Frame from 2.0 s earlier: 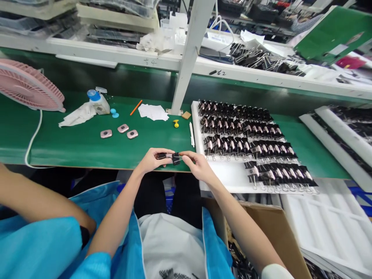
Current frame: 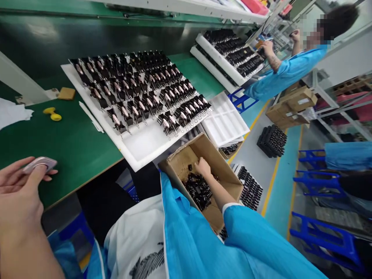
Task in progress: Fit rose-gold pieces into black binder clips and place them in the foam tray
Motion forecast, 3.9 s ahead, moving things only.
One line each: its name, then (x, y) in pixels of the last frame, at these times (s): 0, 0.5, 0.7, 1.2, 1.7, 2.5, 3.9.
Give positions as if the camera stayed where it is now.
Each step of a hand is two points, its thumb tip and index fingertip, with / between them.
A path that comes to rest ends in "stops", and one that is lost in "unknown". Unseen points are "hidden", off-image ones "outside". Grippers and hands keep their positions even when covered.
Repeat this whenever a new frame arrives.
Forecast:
rose-gold piece: hidden (48, 168) (45, 172) (56, 172) (66, 174) (38, 170) (54, 172)
black binder clip: hidden hidden hidden (100, 161) (91, 162) (53, 180) (50, 182)
right hand: (195, 163)/(198, 162) (195, 166)/(201, 172) unknown

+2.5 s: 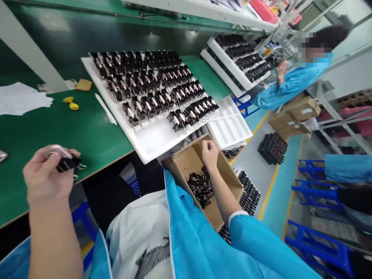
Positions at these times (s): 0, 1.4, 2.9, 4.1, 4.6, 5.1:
rose-gold piece: (58, 152) (74, 154) (85, 165) (167, 127) stops
rose-gold piece: hidden outside outside outside (27, 155) (76, 143)
black binder clip: (69, 164) (66, 165) (71, 169) (164, 122) stops
black binder clip: hidden (192, 138) (94, 158) (172, 131) stops
left hand: (69, 154)/(58, 152) (63, 162)/(68, 156) (73, 173)/(80, 160) outside unknown
right hand: (204, 144)/(201, 149) (185, 134)/(184, 146) (86, 158)/(85, 160) (170, 128)/(171, 127) (206, 163)/(208, 163) unknown

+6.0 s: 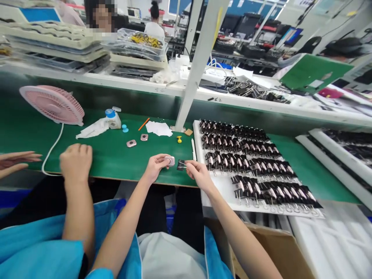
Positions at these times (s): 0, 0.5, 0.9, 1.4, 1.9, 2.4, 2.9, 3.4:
rose-gold piece: (170, 160) (171, 164) (176, 156) (177, 158) (177, 161) (178, 163) (175, 168) (175, 170)
black binder clip: (181, 165) (177, 165) (182, 162) (178, 162) (174, 162) (170, 163) (167, 166) (167, 167)
black binder clip: hidden hidden hidden hidden hidden (231, 191) (183, 168) (182, 169)
right hand: (187, 163)/(183, 165) (182, 165)/(178, 164) (284, 208)/(269, 207) (243, 267)/(249, 274) unknown

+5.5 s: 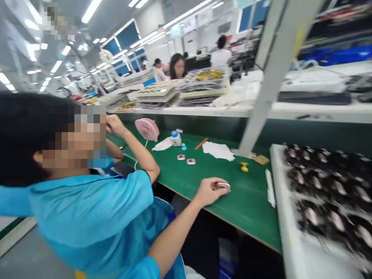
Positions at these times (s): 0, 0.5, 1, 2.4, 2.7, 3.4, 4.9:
rose-gold piece: (224, 187) (223, 189) (224, 186) hidden (221, 179) (236, 201) outside
black binder clip: hidden hidden (316, 271) hidden (213, 185) (223, 195) (347, 263)

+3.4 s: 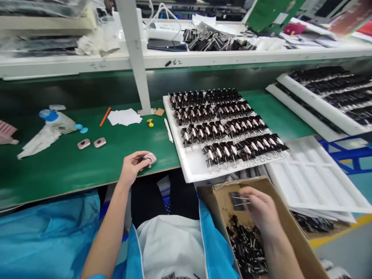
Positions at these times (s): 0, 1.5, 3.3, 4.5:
rose-gold piece: (149, 158) (202, 157) stops
rose-gold piece: (100, 143) (100, 143) hidden (142, 156)
black binder clip: (141, 160) (198, 153) stops
black binder clip: (237, 201) (206, 164) (202, 163) (202, 163)
left hand: (151, 160)/(149, 154) (103, 142)/(99, 142) unknown
right hand: (245, 194)/(239, 195) (204, 166)/(209, 168) (234, 210)/(237, 212) (153, 156)/(151, 156)

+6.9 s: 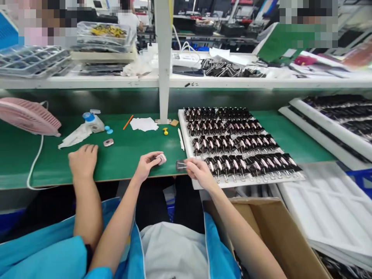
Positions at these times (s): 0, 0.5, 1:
rose-gold piece: (161, 158) (166, 167) (171, 176)
black binder clip: (155, 160) (158, 165) (164, 172)
black binder clip: (181, 165) (171, 166) (179, 178)
left hand: (161, 159)/(161, 153) (115, 145)/(122, 138) (151, 154)/(154, 148)
right hand: (186, 162)/(183, 167) (176, 164)/(172, 166) (177, 179)/(176, 175)

